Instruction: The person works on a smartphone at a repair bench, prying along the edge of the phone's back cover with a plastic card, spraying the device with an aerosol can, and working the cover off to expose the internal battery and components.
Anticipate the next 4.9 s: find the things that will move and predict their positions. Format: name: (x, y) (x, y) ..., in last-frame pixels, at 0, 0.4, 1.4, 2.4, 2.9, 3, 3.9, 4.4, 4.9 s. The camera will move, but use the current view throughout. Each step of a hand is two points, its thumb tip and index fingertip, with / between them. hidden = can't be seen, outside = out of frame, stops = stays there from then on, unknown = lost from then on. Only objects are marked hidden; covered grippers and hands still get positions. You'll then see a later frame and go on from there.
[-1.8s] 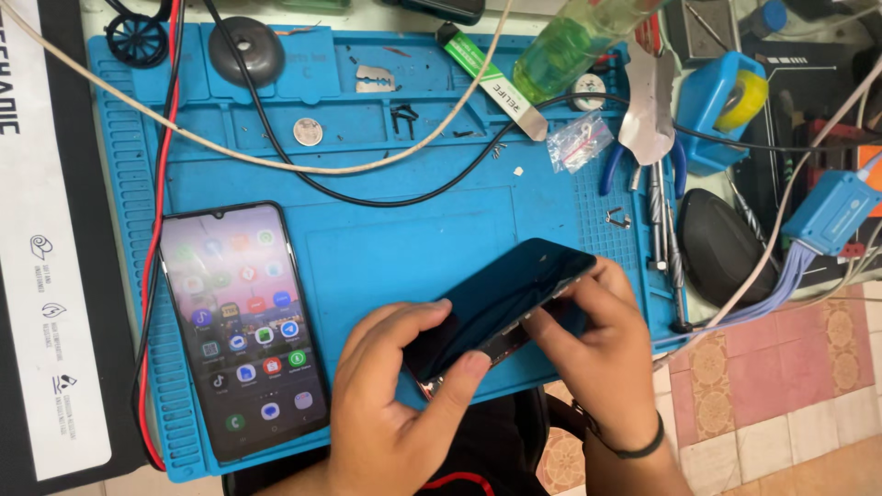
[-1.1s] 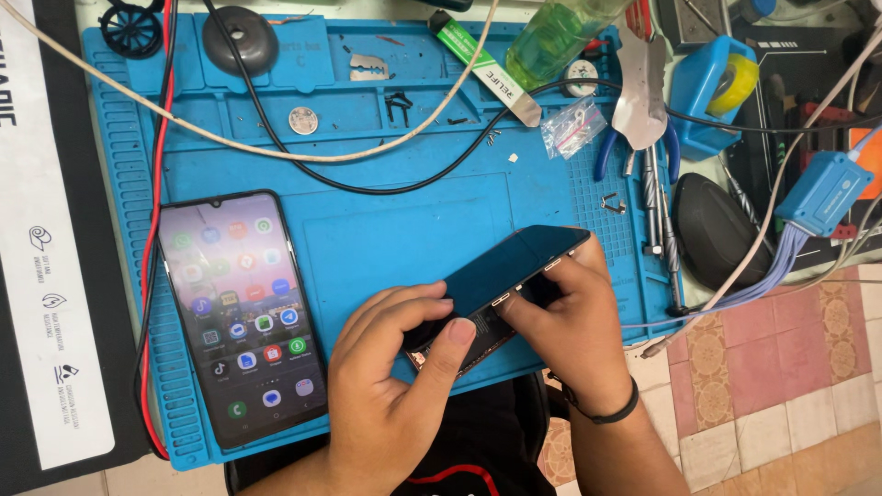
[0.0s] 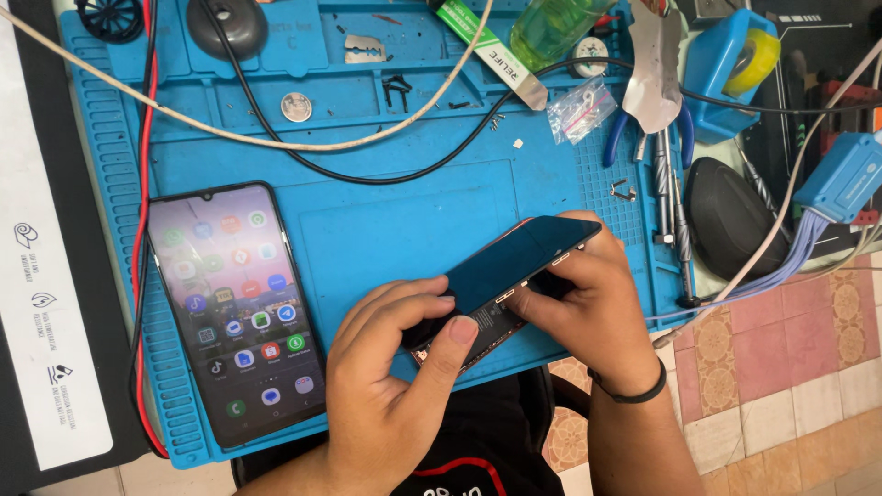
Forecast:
coral-edged phone with loose black screen: (504, 288) (502, 287) (511, 281) (516, 284) (522, 286) stops
left hand: (466, 325)/(446, 304) (463, 322)/(443, 301) (472, 312)/(453, 295) (482, 318)/(460, 299) (485, 323)/(462, 303) (485, 323)/(463, 304) (480, 324)/(461, 303) (480, 321)/(461, 300) (486, 325)/(466, 303)
right hand: (506, 297)/(505, 261) (506, 294)/(502, 260) (517, 285)/(513, 253) (523, 287)/(523, 261) (525, 297)/(531, 254) (524, 299)/(529, 258) (520, 295)/(522, 262) (525, 296)/(524, 262) (532, 293)/(529, 262)

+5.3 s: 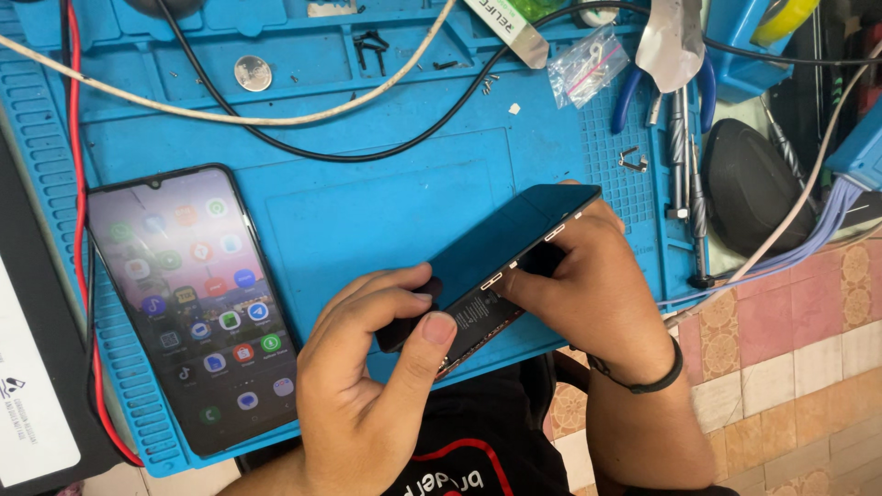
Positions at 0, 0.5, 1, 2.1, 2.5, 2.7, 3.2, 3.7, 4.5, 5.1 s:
coral-edged phone with loose black screen: (489, 274) (491, 276) (493, 278) (498, 275) (498, 279) (500, 278) (501, 280) (501, 280) (507, 281) (513, 283)
left hand: (442, 322)/(422, 300) (443, 322)/(423, 299) (445, 324)/(424, 301) (449, 327)/(431, 304) (454, 327)/(432, 307) (456, 328)/(433, 307) (457, 328)/(434, 307) (455, 331)/(432, 310) (461, 331)/(437, 310) (467, 334)/(443, 312)
right hand: (505, 280)/(498, 248) (503, 281)/(499, 246) (498, 284)/(497, 246) (511, 284)/(507, 242) (507, 285)/(513, 233) (507, 284)/(509, 235) (512, 286)/(516, 248) (528, 291)/(540, 263) (531, 275)/(550, 241) (532, 281)/(534, 243)

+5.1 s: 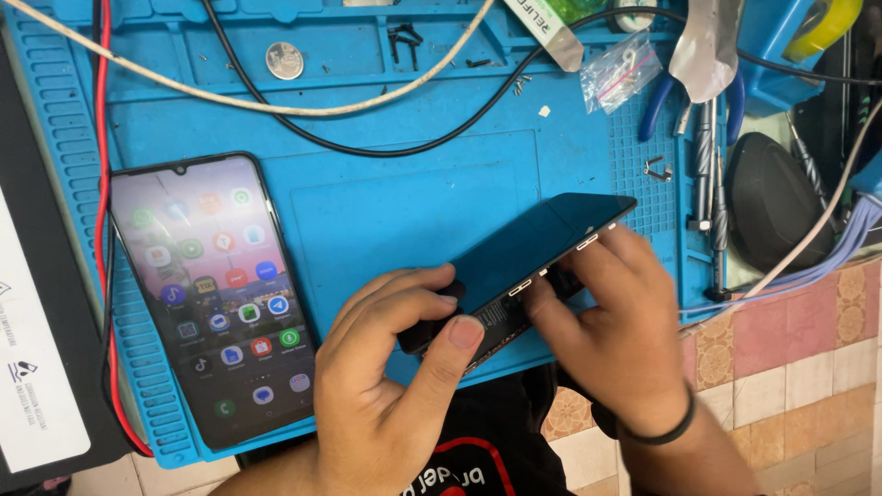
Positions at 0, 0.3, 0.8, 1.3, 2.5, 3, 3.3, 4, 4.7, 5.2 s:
coral-edged phone with loose black screen: (515, 280) (518, 276) (515, 276) (517, 276) (518, 275) (518, 278) (515, 279) (544, 292) (518, 276) (526, 270)
left hand: (471, 325)/(449, 304) (475, 324)/(452, 301) (467, 321)/(446, 297) (471, 327)/(449, 302) (472, 327)/(455, 302) (471, 327)/(452, 303) (473, 328)/(451, 302) (515, 379)/(487, 329) outside outside
right hand: (534, 279)/(537, 243) (531, 298)/(543, 271) (538, 288)/(542, 262) (538, 286)/(546, 270) (538, 286)/(526, 246) (553, 304)/(563, 278) (558, 325)/(560, 308) (675, 303)/(697, 265) (561, 337)/(501, 237) (560, 328)/(530, 203)

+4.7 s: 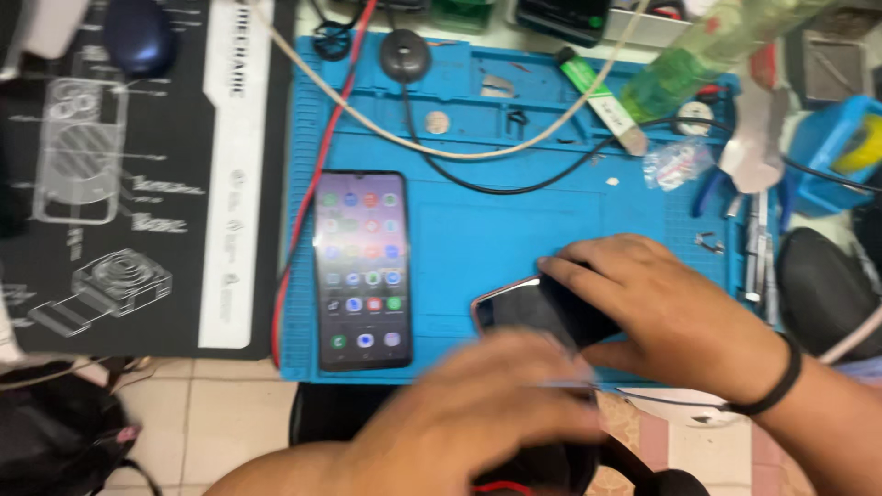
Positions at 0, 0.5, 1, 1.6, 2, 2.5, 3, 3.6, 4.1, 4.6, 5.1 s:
coral-edged phone with loose black screen: (558, 306) (565, 301) (283, 114) (246, 84) (241, 92) stops
dark blue dual-camera smartphone: (364, 269) (364, 269) (364, 269) (364, 269) (364, 269) (364, 269) (364, 269) (364, 269) (364, 269) (371, 282) (428, 298)
left hand: outside/(606, 449) outside outside/(343, 489) (268, 450)/(269, 354) (382, 416)/(312, 303) (391, 420)/(321, 305) (398, 417)/(326, 308) (404, 419)/(325, 306) (404, 411)/(330, 303) (344, 394)/(260, 291) (351, 394)/(316, 293)
right hand: (587, 363)/(548, 267) (586, 351)/(573, 244) (252, 160)/(333, 127) (175, 111)/(262, 18) (397, 348)/(413, 202) (409, 362)/(446, 223) (426, 328)/(479, 210) (451, 313)/(485, 217) (425, 316)/(457, 211) (332, 344)/(391, 202) (405, 356)/(453, 206)

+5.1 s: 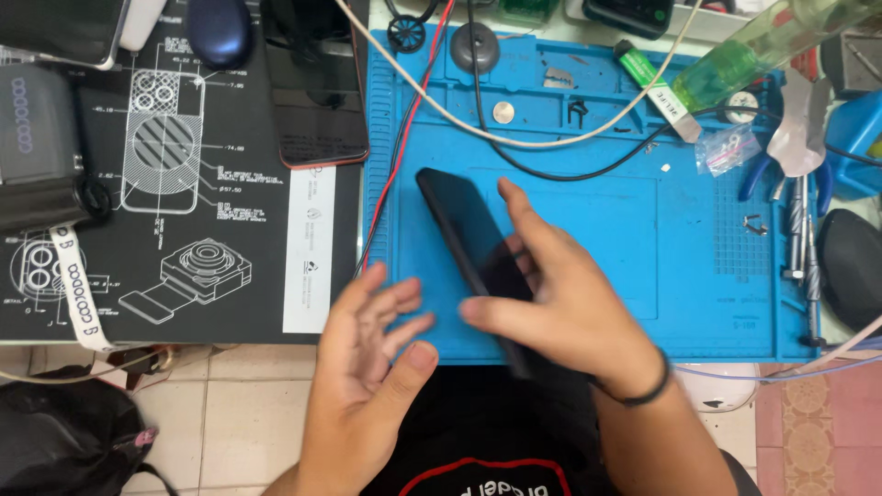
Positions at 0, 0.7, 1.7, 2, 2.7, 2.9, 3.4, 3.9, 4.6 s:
dark blue dual-camera smartphone: (482, 269) (474, 253) (517, 268) (513, 258) (522, 259) (521, 258) (524, 263) (521, 263) (537, 272)
left hand: (428, 350)/(382, 266) (417, 240)/(521, 249) (449, 243)/(548, 256) (445, 234)/(553, 249) (448, 233)/(560, 248) (449, 233)/(557, 249) (461, 232)/(561, 249) (452, 233)/(554, 245) (470, 243)/(553, 255)
right hand: (469, 317)/(502, 186) (635, 378)/(659, 349) (576, 318)/(570, 263) (580, 307)/(572, 245) (555, 326)/(573, 244) (558, 323)/(575, 247) (550, 330)/(571, 242) (552, 325)/(575, 238) (555, 287)/(554, 270)

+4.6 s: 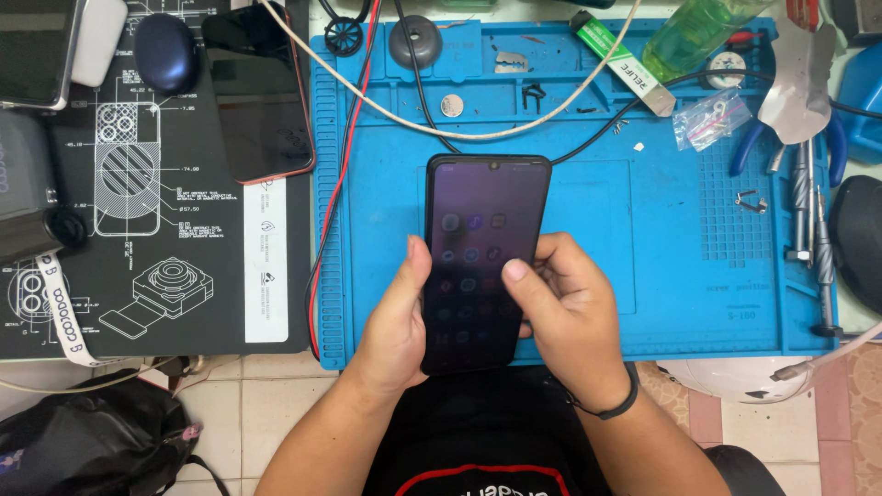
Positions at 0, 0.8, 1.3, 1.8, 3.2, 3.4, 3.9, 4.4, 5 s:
dark blue dual-camera smartphone: (481, 262) (465, 254) (463, 255) (461, 257) (547, 274) (562, 267) (502, 214) (504, 268) (522, 273)
left hand: (409, 237)/(499, 243) (395, 230)/(501, 231) (393, 231)/(500, 238) (393, 229)/(501, 238) (543, 351)/(537, 221) (554, 349)/(527, 216) (504, 271)/(484, 228) (488, 284)/(458, 240) (489, 290)/(456, 253)
right hand: (505, 275)/(507, 257) (455, 313)/(501, 229) (521, 295)/(523, 236) (508, 308)/(522, 236) (609, 306)/(611, 216) (634, 287)/(633, 218) (564, 279)/(565, 210) (579, 293)/(575, 259) (583, 297)/(600, 286)

